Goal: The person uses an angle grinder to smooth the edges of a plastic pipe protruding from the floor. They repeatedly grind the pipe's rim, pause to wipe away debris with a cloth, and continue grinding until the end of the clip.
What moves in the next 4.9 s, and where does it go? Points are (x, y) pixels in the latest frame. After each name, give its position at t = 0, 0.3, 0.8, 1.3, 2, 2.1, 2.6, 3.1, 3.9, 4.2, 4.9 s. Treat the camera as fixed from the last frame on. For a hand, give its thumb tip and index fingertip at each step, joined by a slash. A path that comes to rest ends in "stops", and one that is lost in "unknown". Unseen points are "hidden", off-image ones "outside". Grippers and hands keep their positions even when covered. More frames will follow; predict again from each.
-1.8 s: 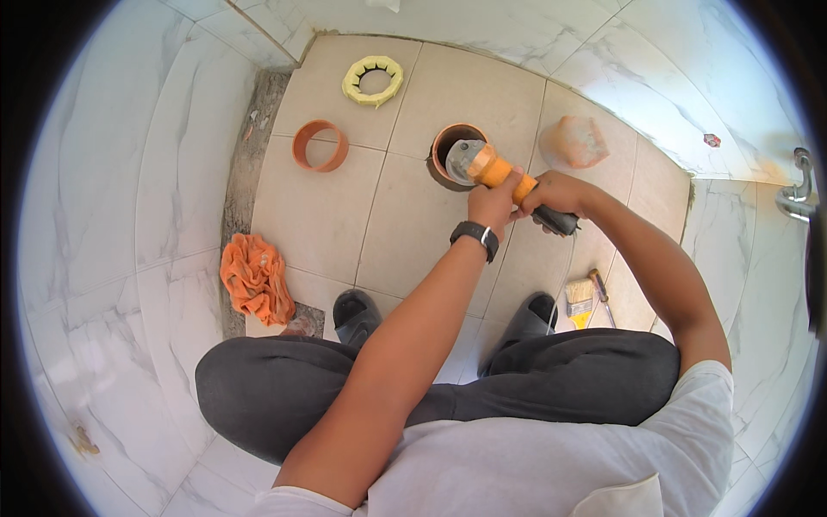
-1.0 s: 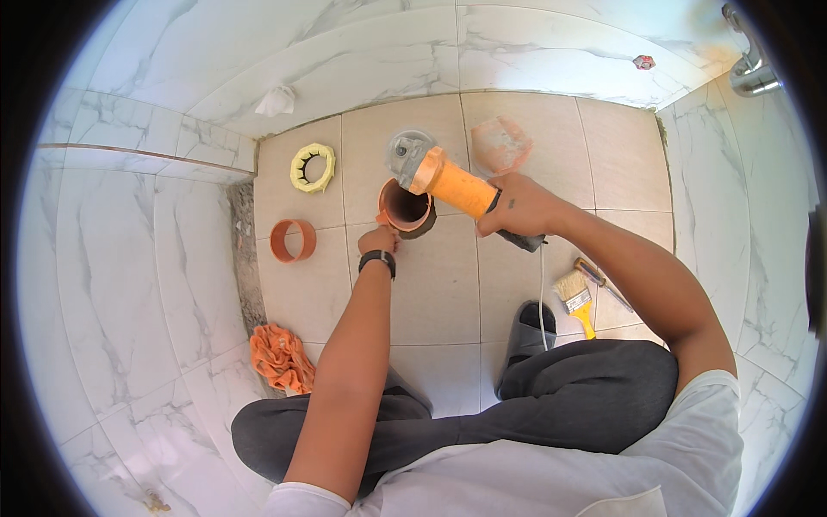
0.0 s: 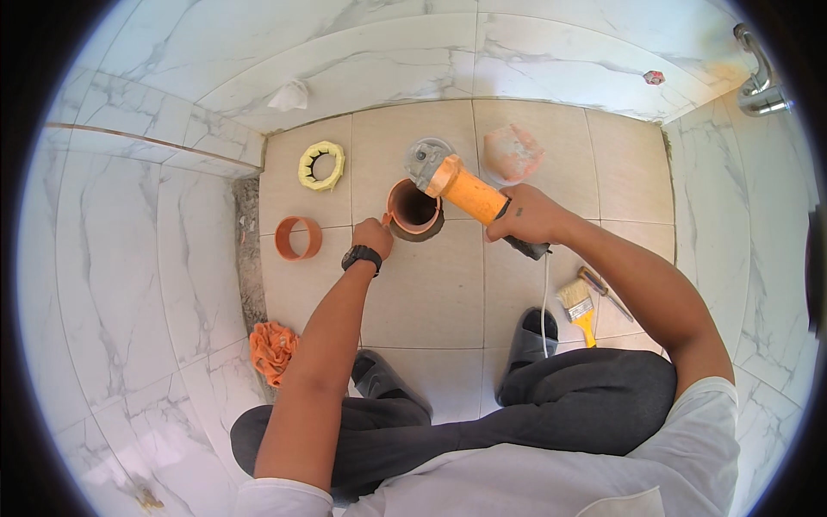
orange angle grinder: (470, 194) (473, 194) (468, 201) (458, 205) (469, 203) (468, 202) (465, 198) (461, 198) (493, 236) (552, 248) (653, 213)
left hand: (388, 225)/(382, 233) (385, 228)/(376, 232) (381, 228)/(378, 231) (384, 225)/(375, 232) (390, 227)/(393, 226) (392, 226)/(391, 224) (398, 228)/(399, 224) (537, 265)/(507, 258) (515, 230)/(504, 227) (563, 255)/(560, 250) (407, 235)/(392, 237)
right hand: (491, 237)/(502, 223) (492, 238)/(503, 223) (488, 243)/(499, 225) (477, 244)/(488, 226) (489, 244)/(498, 225) (489, 244)/(498, 225) (488, 239)/(498, 224) (475, 236)/(488, 222) (523, 279)/(537, 244) (569, 306)/(563, 295) (638, 243)/(650, 246)

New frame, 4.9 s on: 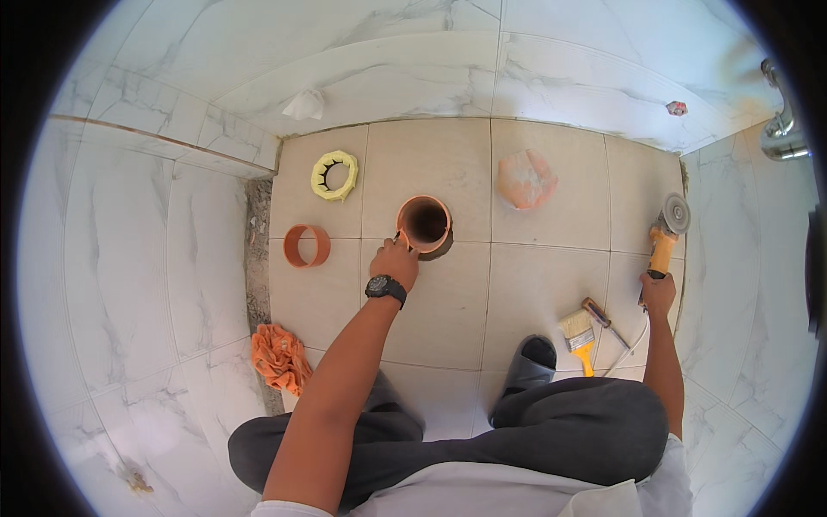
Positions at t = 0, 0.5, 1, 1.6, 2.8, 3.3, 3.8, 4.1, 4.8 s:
orange cloth: (279, 358) (279, 358) (279, 358) (279, 358) (157, 370) (222, 254) (334, 134) (418, 153) (418, 198)
small orange pipe fragment: (402, 240) (401, 237) (322, 249) (285, 446) (284, 457) stops
left hand: (415, 251)/(400, 252) (395, 230)/(403, 237) (317, 249)/(313, 267) (273, 440)/(258, 449) (86, 387)/(79, 373) unknown
right hand: (647, 275)/(658, 279) (645, 272)/(658, 280) (647, 269)/(666, 273) (649, 287)/(664, 289) (468, 247)/(470, 201) (225, 324)/(218, 221) (323, 174)/(308, 168) (451, 126)/(428, 122) (427, 169)/(426, 181)

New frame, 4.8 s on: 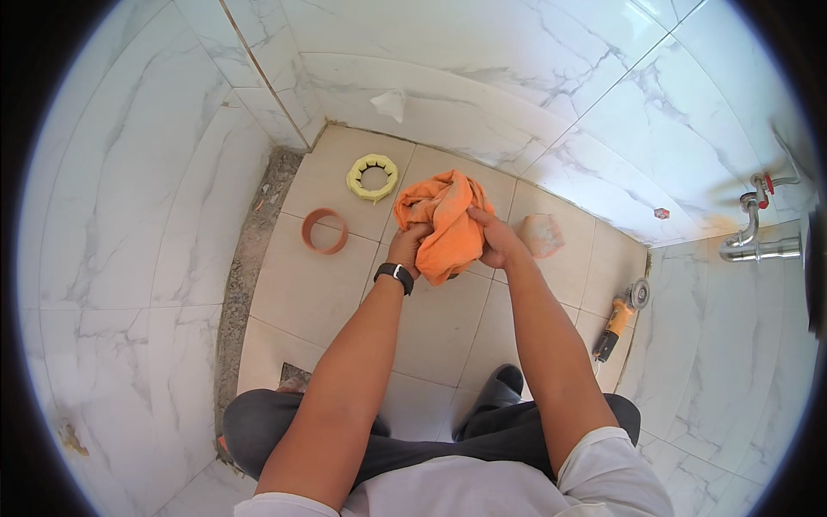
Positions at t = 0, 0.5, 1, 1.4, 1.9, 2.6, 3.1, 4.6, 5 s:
orange cloth: (443, 224) (455, 222) (446, 219) (456, 249) (443, 232) (441, 235) (440, 246) stops
left hand: (430, 219)/(437, 213) (412, 218)/(422, 228) (417, 211)/(435, 218) (431, 220)/(446, 225) (411, 210)/(406, 215) (435, 257)/(436, 247) (417, 244)/(425, 245) (421, 217)/(420, 204) (466, 342)/(471, 331)
right hand: (471, 203)/(459, 212) (489, 196)/(485, 197) (453, 223)/(462, 207) (474, 231)/(459, 227) (450, 242)/(457, 227) (446, 262)/(450, 260) (443, 258)/(449, 252) (601, 304)/(612, 305) (594, 337)/(606, 347)

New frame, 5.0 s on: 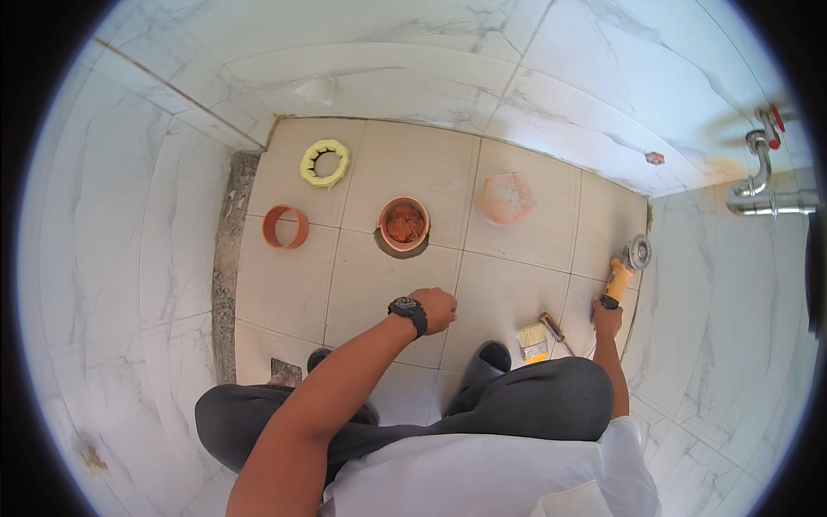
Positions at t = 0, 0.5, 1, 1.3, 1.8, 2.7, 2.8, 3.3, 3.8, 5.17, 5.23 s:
orange angle grinder: (619, 280) (590, 308) (448, 243) (445, 243) (454, 243) (441, 241) (441, 240) (445, 241) (441, 242) (440, 248) (440, 248)
left hand: (444, 320)/(450, 308) (516, 328)/(508, 313) (467, 239)/(457, 233) (465, 243)/(452, 236) (477, 244)/(469, 243) (464, 243)/(460, 243) (465, 243)/(461, 243) (467, 244)/(461, 248) stops
right hand: (595, 300)/(610, 310) (572, 349)/(577, 339) (469, 308)/(471, 293) (461, 308)/(464, 290) (462, 289)/(475, 280) (455, 284)/(469, 277) (455, 285)/(469, 277) stops

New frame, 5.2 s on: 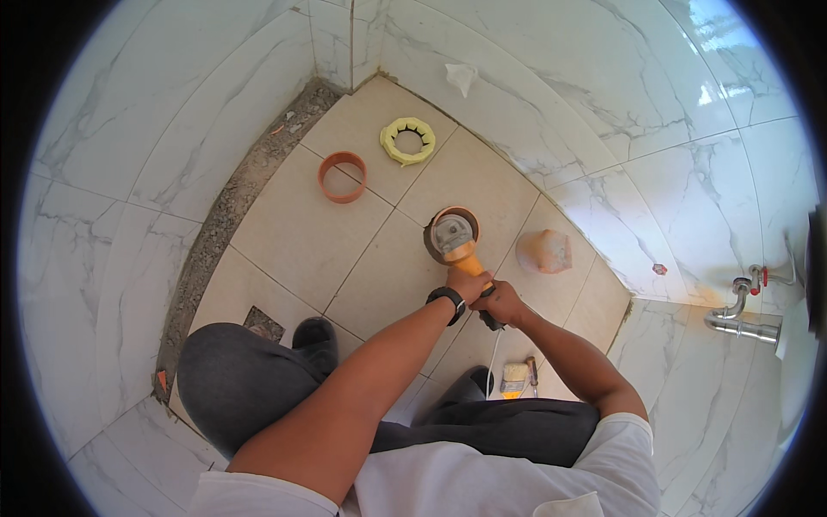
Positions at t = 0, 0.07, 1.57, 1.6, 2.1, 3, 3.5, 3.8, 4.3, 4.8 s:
orange angle grinder: (467, 264) (467, 264) (467, 279) (471, 278) (484, 258) (477, 261) (475, 261) (475, 261) (470, 262) (466, 265)
left hand: (490, 273)/(480, 274) (492, 273)/(482, 274) (490, 286)/(479, 280) (493, 288)/(482, 281) (506, 266)/(482, 263) (496, 271)/(481, 265) (493, 271)/(483, 267) (490, 270)/(479, 266) (494, 270)/(483, 265) (488, 273)/(478, 269)
right hand: (472, 307)/(477, 303) (473, 307)/(479, 303) (471, 318)/(479, 309) (473, 320)/(481, 310) (492, 299)/(497, 293) (488, 301)/(493, 293) (487, 301)/(492, 293) (486, 300)/(491, 292) (484, 302)/(488, 291) (479, 304)/(482, 290)

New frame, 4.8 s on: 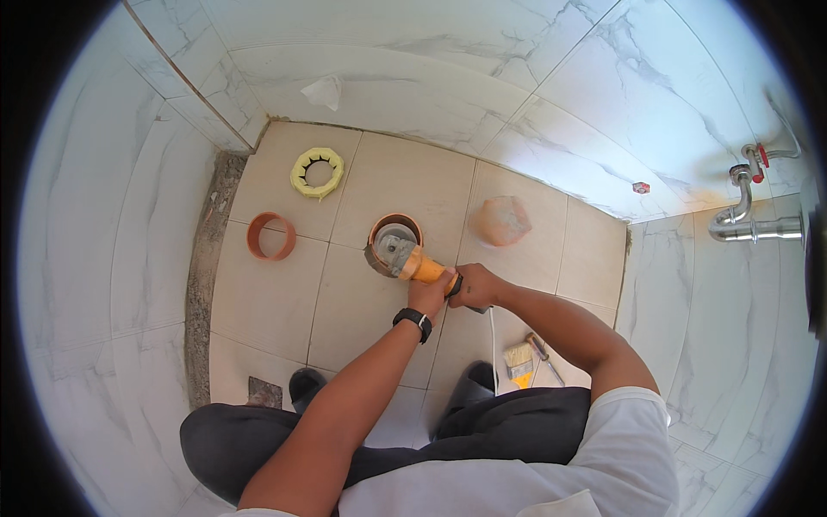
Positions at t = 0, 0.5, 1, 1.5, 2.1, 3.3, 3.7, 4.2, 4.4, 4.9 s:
orange angle grinder: (428, 270) (427, 269) (427, 271) (419, 278) (418, 275) (475, 238) (474, 244) (471, 244) (472, 247) (475, 254)
left hand: (452, 270)/(443, 268) (453, 268)/(444, 268) (450, 272)/(443, 270) (443, 279)/(435, 276) (442, 276)/(433, 273) (449, 294)/(433, 271) (419, 302)/(419, 301) (374, 267)/(374, 268) (376, 269)/(372, 270) (387, 287)/(391, 283)
right hand: (454, 305)/(455, 288) (454, 306)/(454, 287) (452, 308)/(451, 289) (444, 315)/(450, 295) (443, 311)/(449, 292) (488, 285)/(498, 266) (483, 295)/(494, 274) (482, 293)/(491, 277) (480, 296)/(492, 278) (481, 304)/(491, 285)

